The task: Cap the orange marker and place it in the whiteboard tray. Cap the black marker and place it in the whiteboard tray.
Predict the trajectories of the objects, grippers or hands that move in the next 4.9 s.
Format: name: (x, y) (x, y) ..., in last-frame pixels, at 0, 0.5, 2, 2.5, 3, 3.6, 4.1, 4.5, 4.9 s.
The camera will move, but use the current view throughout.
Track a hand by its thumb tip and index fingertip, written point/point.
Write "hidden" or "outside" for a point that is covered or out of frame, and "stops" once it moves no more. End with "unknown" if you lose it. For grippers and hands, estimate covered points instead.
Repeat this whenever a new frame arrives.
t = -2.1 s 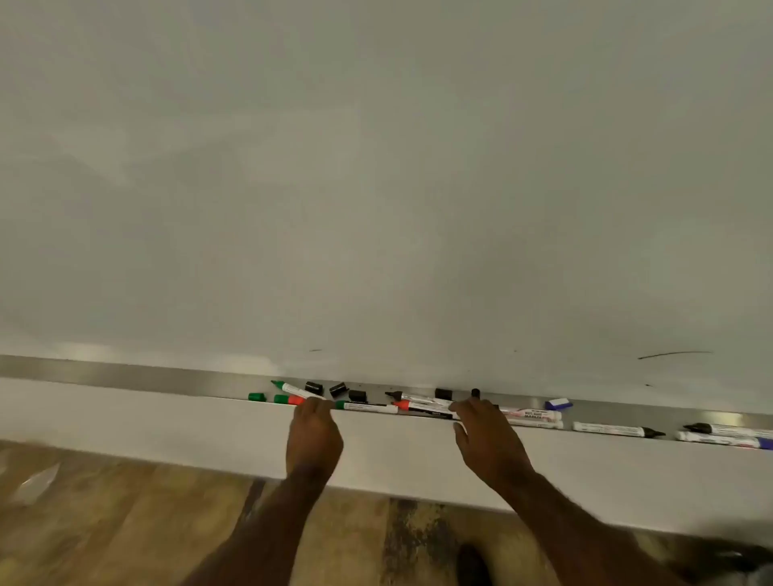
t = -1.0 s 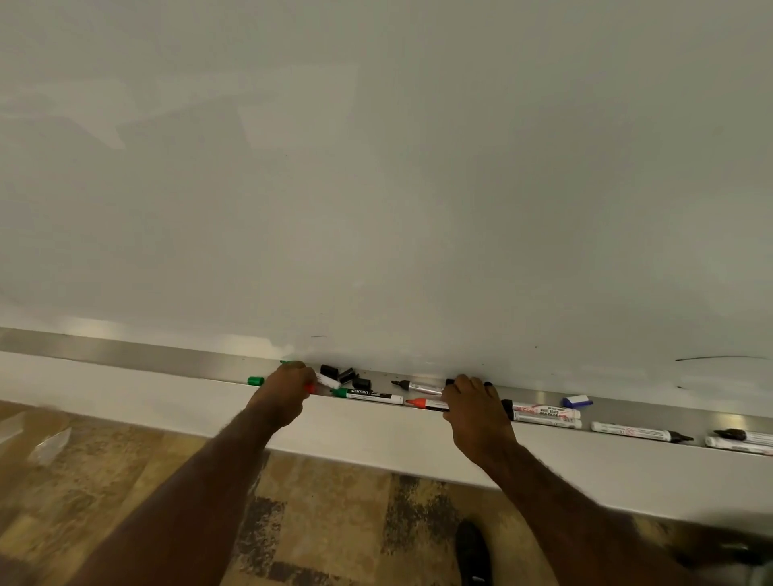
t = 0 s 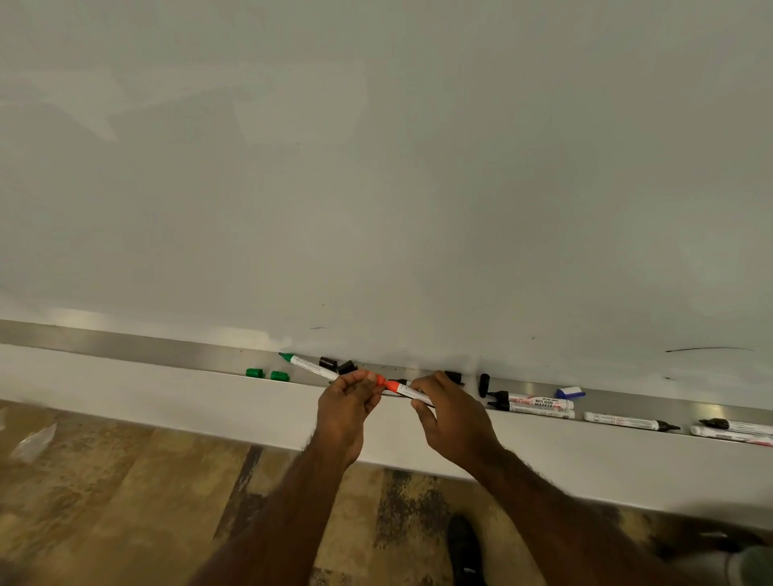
orange marker: (413, 394) (420, 398) (441, 381) stops
orange marker cap: (379, 381) (393, 395) (419, 391) stops
black marker with white barrel: (419, 380) (419, 380) (403, 360) (410, 370) (431, 377) (423, 371) (432, 380) stops
black marker cap: (361, 376) (361, 376) (366, 364) (390, 371) (411, 376) (386, 368) (408, 377) stops
left hand: (372, 379)/(371, 373) (385, 393)/(384, 393) (351, 372)/(357, 365) (378, 371)/(384, 363) (397, 376)/(405, 365) (371, 371)/(379, 362) (354, 380)/(364, 367) (310, 378)/(315, 361) (323, 394)/(338, 382)
right hand: (413, 401)/(411, 387) (425, 404)/(418, 389) (424, 381)/(411, 366) (422, 389)/(409, 372) (436, 394)/(424, 376) (478, 401)/(465, 384) (474, 407)/(457, 392) (465, 415)/(456, 398) (450, 418)/(443, 400)

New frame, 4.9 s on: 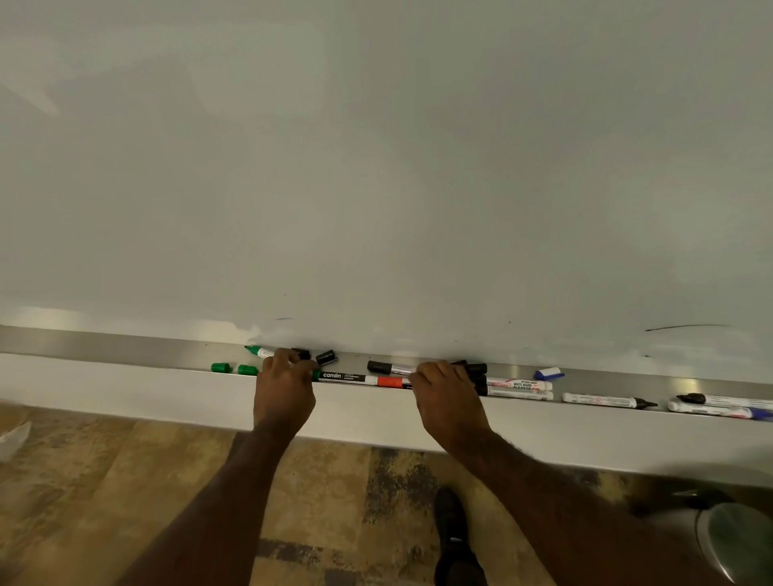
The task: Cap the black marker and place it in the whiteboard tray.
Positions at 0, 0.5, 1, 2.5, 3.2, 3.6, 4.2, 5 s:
black marker with white barrel: (517, 384) (512, 383) (507, 381) (454, 365) (435, 379) (428, 354) (415, 362) (414, 362)
black marker cap: (459, 364) (459, 364) (469, 370) (441, 368) (421, 378) (403, 348) (387, 359) (379, 359)
green marker: (342, 377) (342, 377) (342, 377) (342, 377) (342, 377) (342, 377) (342, 377) (362, 383)
left hand: (294, 387)/(311, 373) (349, 375)/(350, 368) (463, 365)/(456, 365) (421, 362)/(426, 348) (404, 372)/(418, 382) (390, 343)/(398, 345) (347, 361)/(359, 349) (340, 377)/(355, 363)
right hand: (427, 405)/(419, 387) (499, 390)/(497, 380) (531, 383)/(513, 372) (472, 379)/(461, 366) (445, 372)/(441, 380) (440, 357)/(439, 352) (446, 380)/(438, 371) (445, 377)/(451, 382)

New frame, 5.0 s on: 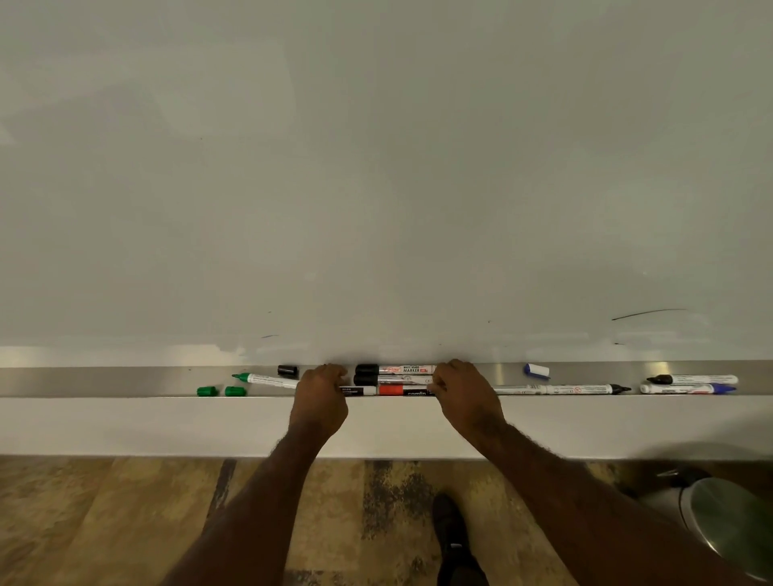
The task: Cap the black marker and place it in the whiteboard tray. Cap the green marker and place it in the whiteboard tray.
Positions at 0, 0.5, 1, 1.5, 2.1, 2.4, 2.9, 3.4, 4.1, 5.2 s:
orange marker: (417, 390) (411, 390) (401, 391) (372, 390) (341, 392) (383, 391) stops
orange marker cap: (388, 390) (382, 391) (368, 390) (341, 389) (333, 393) (339, 392) (350, 392) (360, 391) stops
green marker: (354, 390) (313, 393) (324, 393) (303, 393) (291, 393) (279, 390) (272, 390) (279, 374) (244, 387) (249, 387)
green marker cap: (236, 391) (236, 391) (236, 391) (236, 391) (231, 389) (229, 388) (235, 391) (252, 390) (227, 377) (258, 388)
left hand: (330, 390)/(343, 375) (294, 402)/(313, 387) (314, 402)/(321, 385) (290, 401)/(297, 375) (253, 392)/(256, 378) (224, 396)/(221, 374) (244, 391)/(239, 388) (249, 385)/(256, 386) (221, 372)/(225, 371) (208, 376)/(206, 374)
right hand: (432, 380)/(438, 385) (432, 395)/(422, 380) (433, 395)/(422, 382) (402, 394)/(395, 381) (353, 399)/(345, 394) (301, 400)/(304, 387) (285, 393)/(289, 382) (295, 382)/(297, 376) (266, 395)/(267, 378) (286, 392)/(285, 380)

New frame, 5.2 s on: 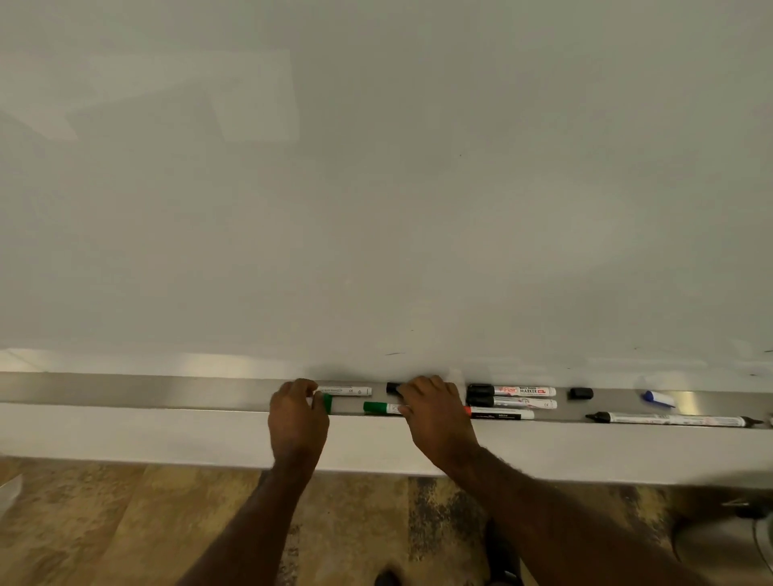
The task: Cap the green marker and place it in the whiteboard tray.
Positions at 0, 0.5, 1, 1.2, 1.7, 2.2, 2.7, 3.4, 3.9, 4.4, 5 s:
orange marker: (499, 413) (499, 413) (499, 413) (499, 413) (499, 413) (499, 413) (473, 413) (450, 408) (367, 389) (378, 391) (349, 389)
orange marker cap: (467, 411) (467, 411) (467, 411) (467, 411) (467, 411) (463, 411) (458, 412) (436, 405) (356, 389) (340, 386) (319, 387)
black marker with white barrel: (513, 402) (513, 402) (513, 402) (513, 402) (513, 402) (513, 402) (513, 402) (513, 402) (513, 402) (513, 402) (535, 410)
black marker cap: (478, 400) (478, 400) (478, 400) (478, 400) (478, 400) (478, 400) (478, 400) (478, 400) (478, 400) (470, 400) (459, 399)
black marker with white barrel: (513, 390) (513, 390) (513, 390) (513, 390) (513, 390) (513, 390) (513, 390) (513, 390) (513, 390) (513, 390) (531, 399)
green marker: (395, 410) (421, 413) (421, 413) (421, 413) (421, 413) (421, 413) (413, 411) (354, 408) (347, 409) stops
green marker cap: (373, 407) hidden hidden hidden (371, 410) (371, 410) (376, 408) (351, 408) (333, 408) stops
green marker: (339, 391) (324, 388) (333, 385) (337, 387) (363, 390) (398, 393) (415, 401) (358, 398) (348, 399) stops
green marker cap: (326, 402) (315, 399) (285, 389) (288, 379) (333, 392) (367, 391) (380, 400) (326, 397) (336, 398) stops
left hand: (320, 392)/(316, 389) (328, 397)/(316, 400) (286, 397)/(280, 380) (289, 391)/(289, 374) (321, 397)/(333, 382) (354, 391)/(366, 384) (390, 406)/(390, 394) (325, 398)/(337, 391) (338, 405)/(333, 376) (352, 405)/(356, 394) (391, 397)/(381, 396)
right hand: (403, 412)/(400, 399) (351, 394)/(342, 386) (363, 395)/(347, 379) (365, 394)/(352, 379) (388, 394)/(372, 377) (423, 394)/(417, 372) (483, 420)/(474, 402) (456, 401)/(451, 395) (378, 409)/(375, 393) (435, 416)/(427, 403) (471, 399)/(461, 387)

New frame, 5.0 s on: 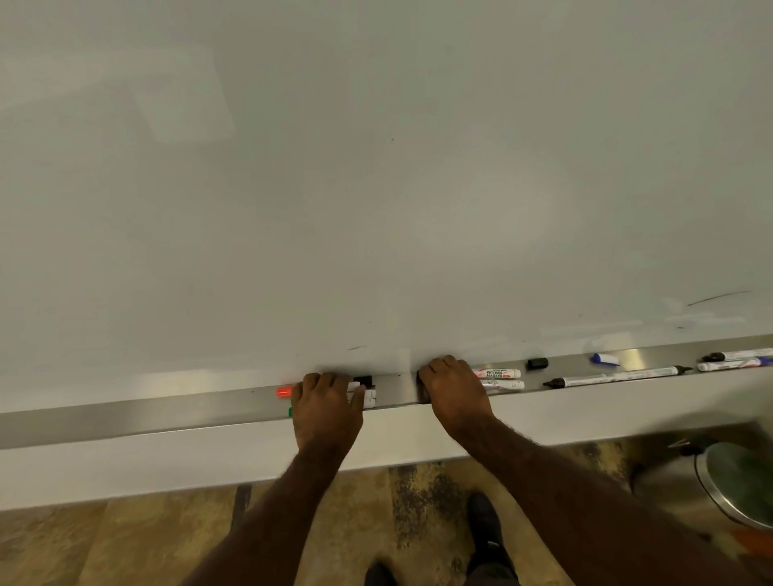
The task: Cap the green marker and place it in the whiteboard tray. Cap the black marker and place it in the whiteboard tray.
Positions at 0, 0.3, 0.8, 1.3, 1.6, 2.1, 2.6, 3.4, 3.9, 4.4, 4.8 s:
orange marker cap: (284, 391) (306, 390) stops
black marker with white barrel: (496, 384) (499, 385) (468, 386) (453, 387) stops
black marker cap: (424, 385) (421, 385) (450, 384) stops
black marker with white barrel: (493, 375) (497, 376) (469, 376) stops
black marker with white barrel: (582, 381) (582, 381) (582, 381) (573, 381) (558, 374) (551, 384) (554, 384) (561, 382) stops
black marker cap: (362, 381) (362, 381) (384, 381) (417, 378) (471, 381) (511, 389) (525, 387) stops
black marker with white barrel: (655, 373) (655, 373) (655, 373) (655, 373) (655, 373) (655, 373) (655, 373) (629, 375) (656, 343) (629, 342) (618, 352)
black marker cap: (404, 379) (404, 379) (404, 379) (404, 379) (404, 379) (404, 379) (404, 379) (417, 374) (506, 364) (555, 363) (564, 364)
left hand: (358, 392)/(348, 391) (383, 381)/(362, 389) (389, 385)/(379, 390) (443, 373)/(436, 367) (490, 382)/(490, 370) (532, 386)/(541, 378) (546, 385)/(552, 380) (436, 374)/(428, 374) (520, 366)/(516, 357) (558, 369)/(565, 357) (566, 368)/(572, 358)
right hand: (437, 382)/(426, 373) (436, 390)/(427, 379) (482, 392)/(481, 385) (587, 387)/(572, 376) (574, 379)/(560, 367) (578, 384)/(558, 373) (579, 383)/(565, 374) (644, 382)/(628, 368) (657, 349)/(660, 340) (646, 337)/(650, 330) (630, 349)/(631, 342)

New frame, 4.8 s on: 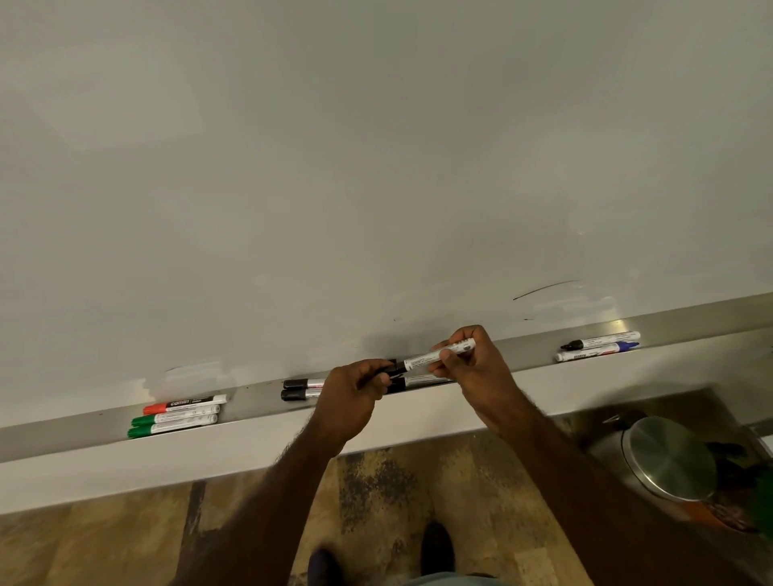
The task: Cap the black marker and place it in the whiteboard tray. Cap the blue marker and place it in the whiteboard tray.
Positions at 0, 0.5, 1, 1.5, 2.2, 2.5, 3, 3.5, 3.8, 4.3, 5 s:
black marker with white barrel: (436, 355) (421, 362) (431, 367) stops
black marker with white barrel: (600, 341) (600, 341) (600, 341) (578, 343) (539, 346) (488, 350) (433, 361) (435, 358) (449, 360) (518, 347) (536, 351)
black marker cap: hidden hidden hidden (396, 362) (385, 354) (387, 363) (403, 368) (415, 359) (429, 361) (497, 350) (503, 355)
blue and white marker cap: (475, 360) (475, 360) (475, 360) (475, 360) (475, 360) (475, 360) (475, 360) (475, 360) (475, 360) (475, 360) (495, 367)
left hand: (383, 376)/(394, 364) (379, 372)/(385, 359) (395, 363)/(380, 374) (408, 357)/(390, 377) (399, 351)/(398, 354) (400, 373)/(389, 358) (401, 376)/(401, 346) (404, 363)/(406, 348) (415, 363)/(418, 349) (357, 371)/(358, 363) (499, 366)/(487, 360)
right hand: (445, 352)/(448, 345) (438, 361)/(441, 353) (477, 365)/(472, 350) (594, 340)/(590, 329) (546, 345)/(538, 334) (512, 364)/(487, 347) (454, 371)/(435, 354) (444, 367)/(431, 345) (454, 364)/(442, 349) (536, 359)/(522, 341) (600, 360)/(586, 346)

